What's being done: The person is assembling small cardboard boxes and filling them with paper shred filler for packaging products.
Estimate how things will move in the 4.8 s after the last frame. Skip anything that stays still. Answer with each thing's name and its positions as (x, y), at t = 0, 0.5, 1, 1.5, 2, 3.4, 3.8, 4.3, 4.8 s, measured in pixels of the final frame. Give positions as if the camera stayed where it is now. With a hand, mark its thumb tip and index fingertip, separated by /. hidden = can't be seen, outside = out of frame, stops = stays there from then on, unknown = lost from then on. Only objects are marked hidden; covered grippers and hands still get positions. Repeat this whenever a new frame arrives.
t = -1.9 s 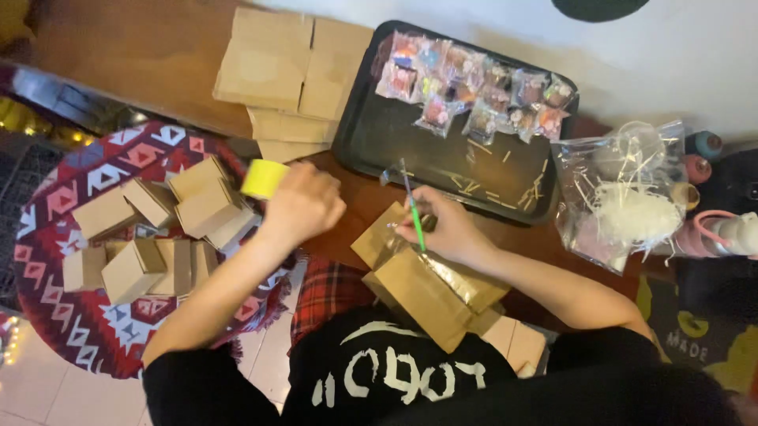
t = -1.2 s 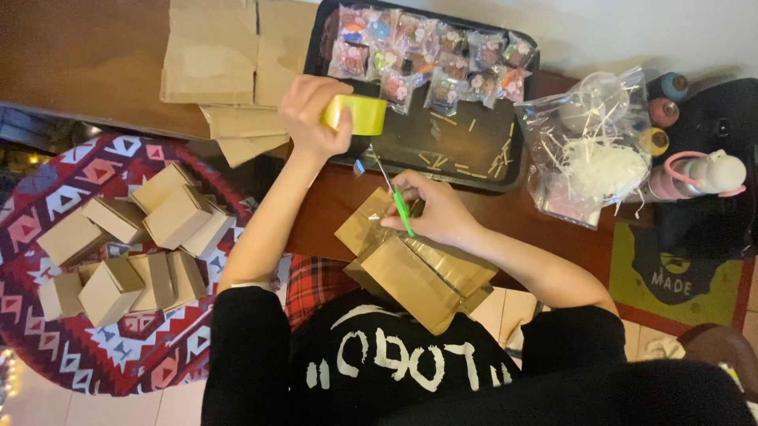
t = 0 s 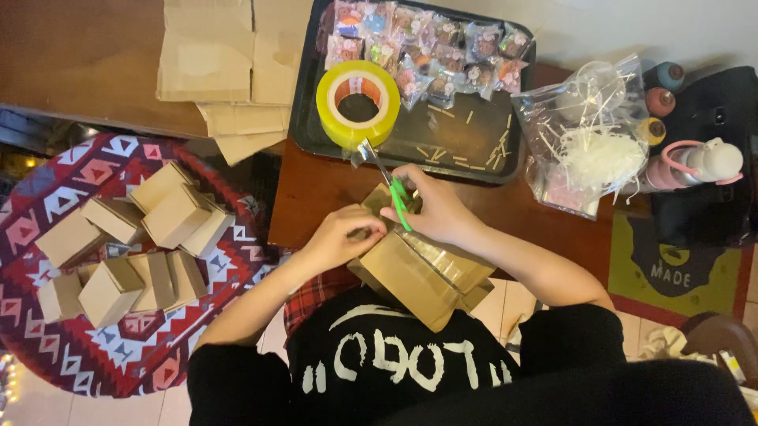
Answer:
green-handled scissors: (394, 195) (381, 200) (421, 206) (420, 200) (421, 195) (455, 149) (485, 143) stops
cardboard shipping box: (420, 265) (410, 263) (403, 251) (405, 249) (400, 245) (407, 231) (379, 159) (408, 206) (412, 231)
left hand: (379, 238)/(381, 232) (348, 172)/(345, 150) (342, 216)/(345, 216) (367, 218)/(372, 211) (354, 199)/(357, 197) (375, 275)/(380, 211) (296, 139)/(326, 150) (288, 180)/(275, 143) (379, 293)/(371, 205)
right hand: (384, 216)/(395, 180) (376, 217)/(382, 178) (415, 228)/(424, 181) (411, 215)/(423, 176) (409, 208)/(421, 170) (467, 165)/(458, 134) (473, 210)/(450, 158) (464, 176)/(459, 162) (420, 175)/(410, 137)

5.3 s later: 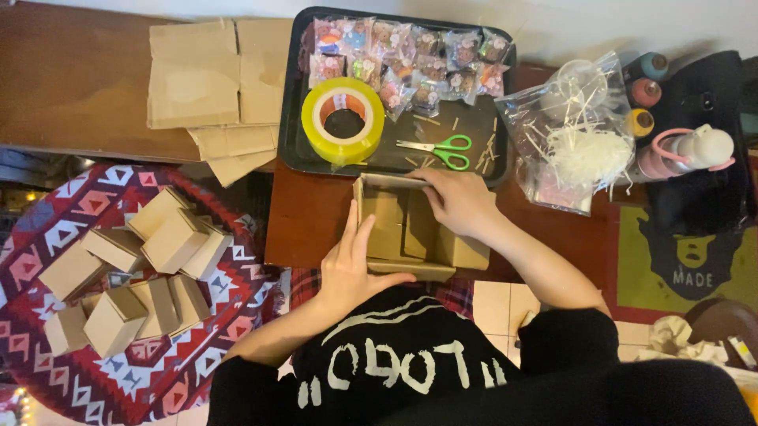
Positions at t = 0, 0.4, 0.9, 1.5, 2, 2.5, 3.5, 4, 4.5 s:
cardboard shipping box: (415, 227) (399, 215) (404, 221) stops
clear bag of paper shreds: (571, 137) (571, 137) (571, 137) (383, 88) (365, 101) (351, 98) (352, 108) (342, 112) (332, 105)
left hand: (408, 279)/(363, 216) (368, 267)/(354, 212) (343, 262)/(343, 177) (397, 133)/(380, 79) (372, 140)/(368, 111) (345, 120)/(347, 103) (342, 122)/(341, 101) (354, 149)/(352, 129) (335, 133)/(332, 112)
right hand: (425, 191)/(411, 175) (406, 177)/(401, 160) (588, 142)/(654, 110) (425, 101)/(471, 38) (412, 139)/(419, 104) (402, 153)/(403, 122) (403, 170)/(417, 132) (406, 170)/(406, 157) (406, 187)/(413, 174)

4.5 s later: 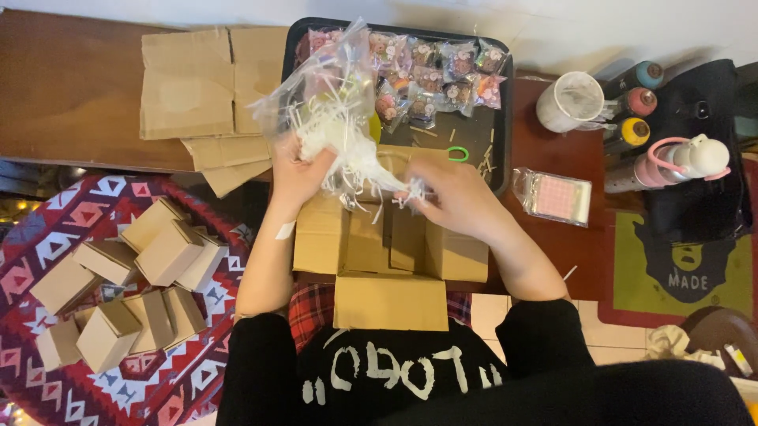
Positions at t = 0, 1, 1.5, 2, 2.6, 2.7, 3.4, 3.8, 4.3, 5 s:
clear bag of paper shreds: (329, 116) (339, 122) (319, 112) (288, 110) (275, 100) (280, 101) (260, 87) (315, 101) (323, 102) (326, 110)
loose bunch of white paper shreds: (403, 189) (402, 204) (406, 175) (390, 190) (396, 193) (390, 195) (394, 196) (395, 195) (399, 208) (398, 206)
left hand: (333, 144)/(330, 123) (345, 146)/(346, 131) (324, 141)/(322, 119) (304, 137)/(304, 118) (292, 134)/(284, 115) (294, 135)/(288, 116) (280, 118)/(272, 99) (320, 131)/(318, 107) (329, 132)/(327, 109) (327, 135)/(325, 119)
right hand: (403, 197)/(410, 184) (403, 200)/(416, 195) (404, 157)/(395, 141) (387, 184)/(398, 182) (413, 212)/(409, 195) (411, 213)/(401, 182) (404, 224)/(409, 209) (406, 211)/(396, 155) (389, 199)/(391, 189) (401, 204)/(395, 155)

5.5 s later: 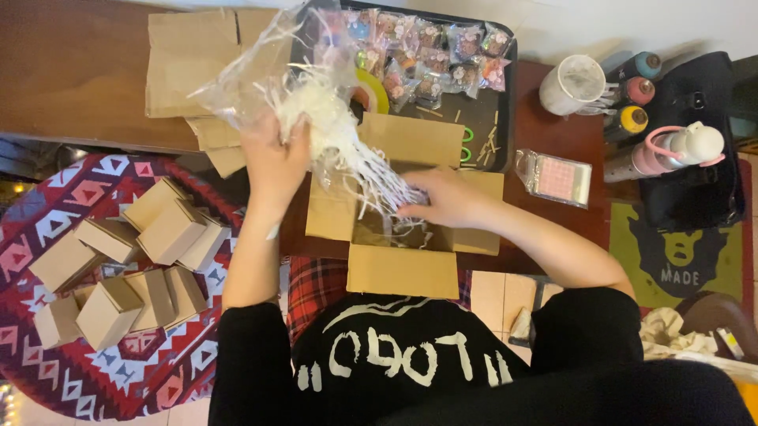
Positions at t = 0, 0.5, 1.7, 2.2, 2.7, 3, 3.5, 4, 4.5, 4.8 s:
clear bag of paper shreds: (294, 95) (285, 94) (337, 109) (291, 98) (326, 100) (342, 111) (304, 94) (321, 98) (336, 114) (334, 113)
loose bunch of white paper shreds: (400, 201) (398, 202) (403, 201) (397, 210) (395, 204) (398, 211) (400, 219) (404, 210) (397, 215) (399, 217)
left hand: (312, 124)/(300, 113) (290, 113)/(286, 93) (337, 141)/(329, 136) (276, 108)/(276, 94) (326, 132)/(327, 116) (339, 138)/(338, 115) (303, 118)/(303, 104) (328, 128)/(326, 112) (336, 130)/(330, 115) (330, 131)/(329, 119)
right hand: (398, 215)/(398, 195) (417, 221)/(404, 192) (405, 187)/(405, 154) (409, 227)/(417, 217) (405, 202)/(392, 158) (394, 203)/(389, 172) (408, 227)/(400, 220) (410, 176)/(413, 163) (397, 195)/(387, 192) (407, 203)/(396, 203)

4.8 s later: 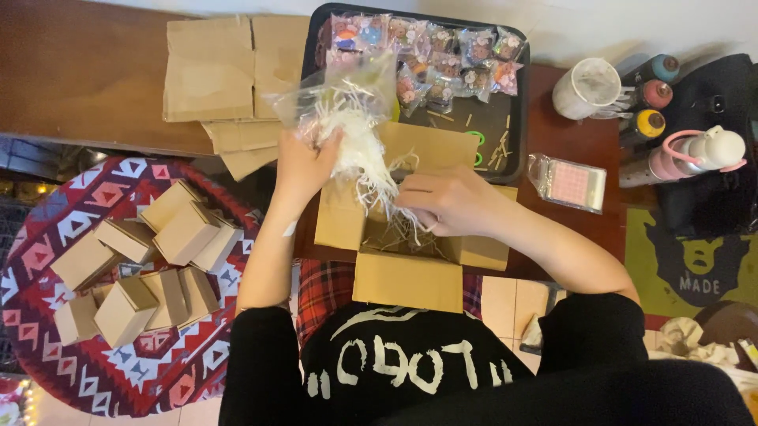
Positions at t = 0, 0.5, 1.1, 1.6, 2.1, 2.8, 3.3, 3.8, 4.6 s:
clear bag of paper shreds: (343, 114) (334, 105) (319, 96) (362, 102) (335, 97) (333, 109) (338, 102) (313, 95) (354, 106)
left hand: (340, 132)/(339, 120) (335, 128)/(334, 112) (313, 118)/(317, 109) (353, 131)/(356, 119) (330, 124)/(331, 107) (351, 158)/(329, 109) (346, 147)/(338, 119) (327, 139)/(321, 116) (358, 147)/(351, 118)
right hand: (415, 203)/(404, 203) (429, 190)/(415, 172) (425, 217)/(418, 211) (396, 198)/(402, 136) (414, 215)/(411, 209) (402, 183)/(397, 161) (403, 184)/(401, 178) (416, 196)/(399, 179) (420, 201)/(423, 193)

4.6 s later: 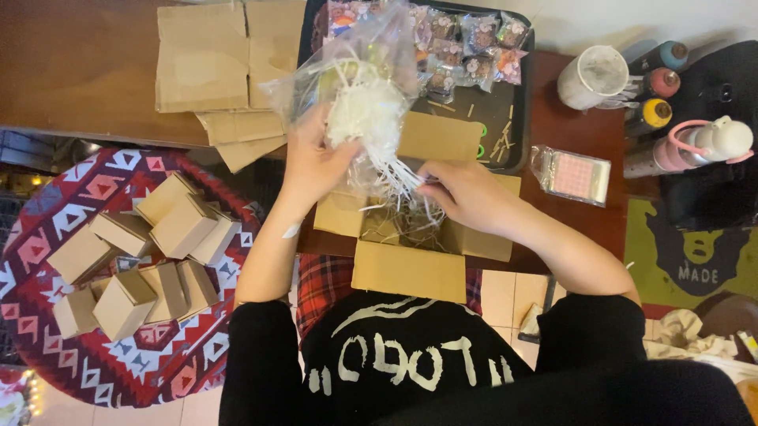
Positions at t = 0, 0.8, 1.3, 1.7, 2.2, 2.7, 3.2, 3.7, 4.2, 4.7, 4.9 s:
clear bag of paper shreds: (353, 95) (358, 111) (335, 96) (341, 99) (348, 104) (336, 98) (234, 67) (306, 94) (252, 86) (245, 79) (240, 66)
loose bunch of white paper shreds: (410, 206) (403, 212) (402, 208) (402, 204) (398, 209) (395, 202) (400, 201) (397, 206) (388, 201) (393, 193) (397, 190)
left hand: (357, 138)/(349, 107) (364, 147)/(359, 114) (340, 133)/(333, 96) (344, 129)/(333, 98) (349, 141)/(333, 104) (342, 130)/(329, 96) (255, 89)/(246, 77) (318, 129)/(306, 103) (267, 112)/(242, 93) (257, 102)/(250, 90) (245, 81)/(259, 69)
right hand: (420, 194)/(423, 185) (409, 183)/(403, 175) (409, 220)/(412, 214) (430, 201)/(415, 182) (395, 183)/(393, 172) (397, 204)/(391, 205) (429, 258)/(437, 258) (414, 203)/(399, 184) (397, 218)/(400, 214) (398, 221)/(378, 207) (379, 237)/(364, 231)

